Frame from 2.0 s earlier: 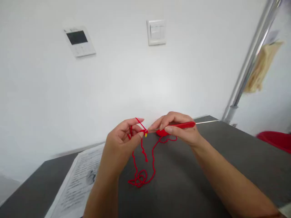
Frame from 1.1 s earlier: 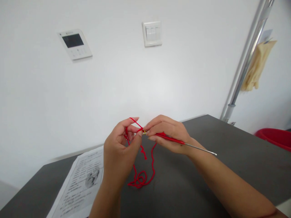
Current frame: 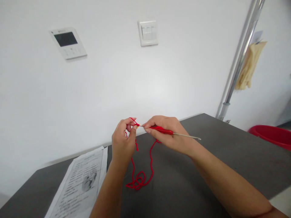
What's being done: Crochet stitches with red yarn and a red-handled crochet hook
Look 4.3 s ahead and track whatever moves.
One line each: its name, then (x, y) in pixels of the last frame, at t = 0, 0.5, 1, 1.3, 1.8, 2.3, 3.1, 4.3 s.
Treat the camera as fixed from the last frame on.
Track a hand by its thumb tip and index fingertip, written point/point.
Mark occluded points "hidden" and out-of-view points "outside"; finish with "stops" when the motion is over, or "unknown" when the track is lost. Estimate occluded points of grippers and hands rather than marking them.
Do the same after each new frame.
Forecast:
red-handled crochet hook: (165, 131) (169, 131) (169, 129) (167, 130) (167, 131) (156, 148) (165, 135) (176, 127)
red yarn crochet piece with yellow stitch marker: (137, 125) (139, 130) (137, 130) (138, 131) (138, 128) (140, 127) (136, 130) (136, 139)
left hand: (135, 126)/(136, 120) (142, 132)/(141, 124) (135, 123)/(138, 122) (140, 130)/(138, 121) (139, 128)/(135, 117) (143, 127)/(141, 118) (138, 127)/(137, 118) (137, 139)/(140, 131)
right hand: (147, 128)/(145, 133) (147, 134)/(145, 135) (149, 132)/(145, 134) (147, 135)/(144, 136) (146, 132)/(143, 133) (140, 139)/(138, 138) (143, 133)/(142, 133) (155, 136)/(155, 135)

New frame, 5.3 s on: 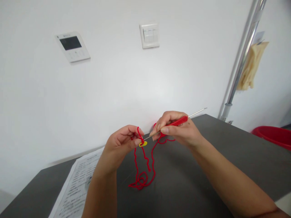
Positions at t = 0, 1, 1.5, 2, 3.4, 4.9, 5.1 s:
red-handled crochet hook: (176, 123) (174, 132) (177, 131) (176, 135) (164, 131) (166, 133) (160, 140)
red yarn crochet piece with yellow stitch marker: (142, 140) (140, 131) (140, 131) (139, 130) (138, 126) (140, 130) (140, 128)
left hand: (144, 139)/(142, 135) (141, 131)/(139, 124) (139, 131)/(139, 124) (135, 131)/(140, 126) (136, 126)/(138, 122) (142, 130)/(138, 118) (142, 127)/(137, 116)
right hand: (160, 131)/(161, 131) (150, 135)/(151, 135) (154, 134)/(154, 136) (150, 134)/(149, 137) (146, 129)/(146, 131) (145, 133)/(145, 134) (142, 133)/(142, 134)

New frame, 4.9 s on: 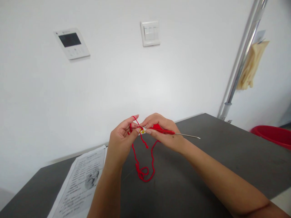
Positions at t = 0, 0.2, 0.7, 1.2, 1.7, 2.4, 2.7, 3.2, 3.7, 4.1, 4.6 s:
red-handled crochet hook: (166, 131) (161, 139) (163, 139) (166, 129) (169, 129) (171, 137) (168, 143) (170, 139) (171, 137) (170, 132) (170, 140)
red yarn crochet piece with yellow stitch marker: (140, 128) (141, 126) (140, 132) (136, 132) (135, 137) (136, 134) (132, 134) (131, 135) (132, 137) (134, 133) (138, 131)
left hand: (142, 128)/(138, 116) (143, 126)/(137, 115) (144, 132)/(143, 123) (139, 131)/(139, 122) (139, 136)/(139, 128) (139, 135)/(140, 124) (136, 134)/(137, 124) (134, 135)/(134, 127) (135, 136)/(135, 131) (138, 133)/(137, 125) (142, 132)/(139, 124)
right hand: (145, 131)/(145, 132) (143, 132)/(143, 132) (142, 135)/(142, 135) (145, 130)/(144, 133) (148, 135)/(146, 136) (147, 139)/(146, 139) (147, 143)/(143, 143) (149, 142)/(144, 144) (152, 142)/(149, 146) (149, 133)/(150, 133) (148, 139)/(148, 138)

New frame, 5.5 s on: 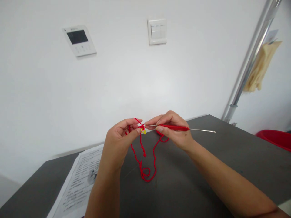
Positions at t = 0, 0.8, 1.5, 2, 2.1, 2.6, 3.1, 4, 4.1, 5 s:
red-handled crochet hook: (176, 128) (178, 132) (179, 138) (181, 139) (181, 139) (181, 139) (180, 141) (179, 147) (178, 147) (188, 136)
right hand: (156, 130)/(161, 127) (156, 133)/(160, 131) (157, 137)/(160, 136) (155, 138)/(159, 137) (155, 139)/(159, 137) (155, 139)/(159, 138) (154, 139)/(156, 138) (154, 143)/(155, 142) (154, 143)/(155, 141) (161, 140)/(164, 139)

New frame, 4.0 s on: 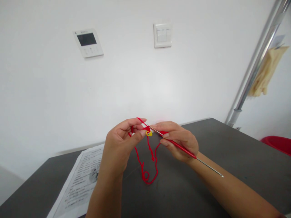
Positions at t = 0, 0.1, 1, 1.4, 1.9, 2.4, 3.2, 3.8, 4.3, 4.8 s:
red-handled crochet hook: (183, 148) (183, 149) (193, 138) (189, 143) (192, 141) (186, 149) (193, 136) (195, 139) (189, 148) (179, 147)
red yarn crochet piece with yellow stitch marker: (148, 129) (148, 129) (149, 132) (148, 131) (148, 130) (151, 133) (152, 136) (151, 135) (153, 134) (153, 128)
left hand: (148, 129)/(144, 120) (147, 129)/(144, 121) (147, 131)/(146, 123) (145, 131)/(146, 123) (146, 130)/(144, 120) (153, 134)/(149, 124) (151, 135)/(150, 127) (150, 135)/(149, 126) (149, 133)/(153, 129) (156, 127)/(150, 118)
right hand: (157, 144)/(159, 142) (158, 144)/(160, 142) (165, 141)/(168, 141) (161, 142)/(161, 143) (163, 141)/(167, 142) (160, 142)/(160, 144) (168, 140)/(171, 141) (167, 141)/(170, 142) (161, 141)/(162, 146) (157, 140)/(156, 139)

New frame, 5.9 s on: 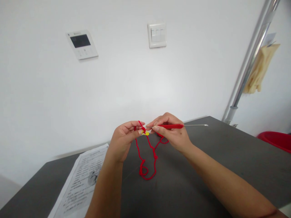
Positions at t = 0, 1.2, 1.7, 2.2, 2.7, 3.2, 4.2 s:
red-handled crochet hook: (174, 127) (169, 145) (167, 145) (175, 136) (177, 130) (180, 130) (179, 141)
red yarn crochet piece with yellow stitch marker: (144, 130) (147, 131) (149, 130) (143, 131) (139, 134) (141, 136) (146, 133)
left hand: (146, 130)/(144, 124) (151, 131)/(148, 119) (154, 129)/(153, 121) (145, 131)/(145, 120) (141, 132)/(142, 124) (143, 134)/(143, 126) (148, 132)/(146, 126)
right hand: (152, 128)/(155, 127) (149, 136)/(149, 137) (148, 137)/(147, 138) (152, 135)/(152, 136) (153, 134)/(155, 133) (155, 135)/(157, 134) (154, 140)/(157, 140)

